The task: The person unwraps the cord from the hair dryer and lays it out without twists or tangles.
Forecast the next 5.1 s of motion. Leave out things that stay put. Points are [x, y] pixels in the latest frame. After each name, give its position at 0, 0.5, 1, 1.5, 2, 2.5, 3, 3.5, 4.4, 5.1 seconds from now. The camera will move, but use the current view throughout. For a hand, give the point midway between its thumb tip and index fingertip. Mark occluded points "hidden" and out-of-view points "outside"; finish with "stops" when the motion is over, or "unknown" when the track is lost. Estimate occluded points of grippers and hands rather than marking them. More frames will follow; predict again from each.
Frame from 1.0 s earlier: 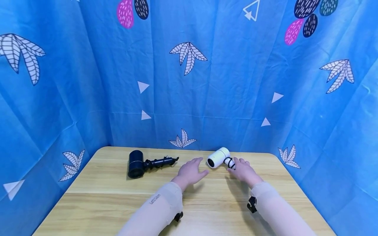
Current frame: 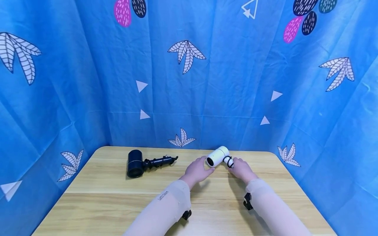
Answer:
white hair dryer with black cord: [221, 155] [220, 156] [219, 158] [217, 159] [215, 161] [213, 162] [211, 163] [209, 164] [201, 164] [195, 163]
left hand: [208, 164] [209, 165] [209, 166] [209, 165] [207, 164] [207, 165] [206, 166] [203, 168] [195, 168] [190, 167]
right hand: [229, 167] [228, 168] [229, 170] [226, 172] [224, 173] [223, 175] [221, 176] [219, 176] [213, 175] [207, 174]

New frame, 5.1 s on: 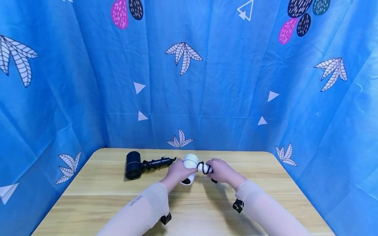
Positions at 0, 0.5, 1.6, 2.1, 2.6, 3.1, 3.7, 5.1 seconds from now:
white hair dryer with black cord: [193, 163] [190, 163] [186, 163] [183, 164] [180, 163] [177, 162] [176, 162] [174, 162]
left hand: [188, 168] [184, 168] [180, 169] [177, 169] [173, 168] [171, 167] [169, 167] [167, 167]
right hand: [205, 174] [201, 174] [197, 174] [194, 174] [192, 172] [191, 169] [190, 168] [193, 170]

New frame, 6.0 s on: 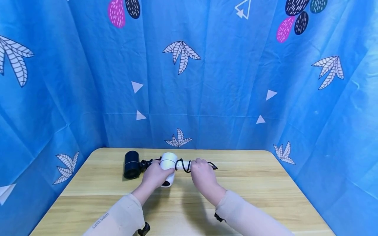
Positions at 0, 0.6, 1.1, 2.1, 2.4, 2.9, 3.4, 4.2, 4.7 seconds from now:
right hand: [194, 169] [191, 169] [188, 165] [189, 156] [192, 154] [195, 155] [197, 156] [198, 161] [200, 166]

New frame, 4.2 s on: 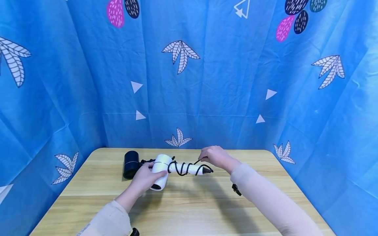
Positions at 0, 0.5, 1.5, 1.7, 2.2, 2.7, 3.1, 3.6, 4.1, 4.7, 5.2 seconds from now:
left hand: [157, 168] [156, 168] [155, 169] [154, 169] [151, 168] stops
right hand: [197, 161] [200, 165] [201, 178] [200, 179] [198, 182] [197, 181] [196, 178] [194, 169] [193, 159] [193, 154] [195, 154]

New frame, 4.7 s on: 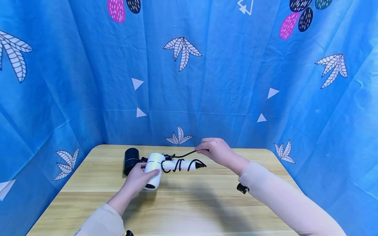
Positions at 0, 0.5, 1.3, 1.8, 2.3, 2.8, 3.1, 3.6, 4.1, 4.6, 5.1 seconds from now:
white hair dryer with black cord: [159, 164] [159, 164] [157, 163] [155, 162] stops
left hand: [150, 167] [150, 168] [147, 167] [146, 166] stops
right hand: [194, 152] [196, 152] [201, 159] [202, 167] [202, 174] [203, 180] [204, 181] [204, 180] [200, 177] [201, 170] [201, 162]

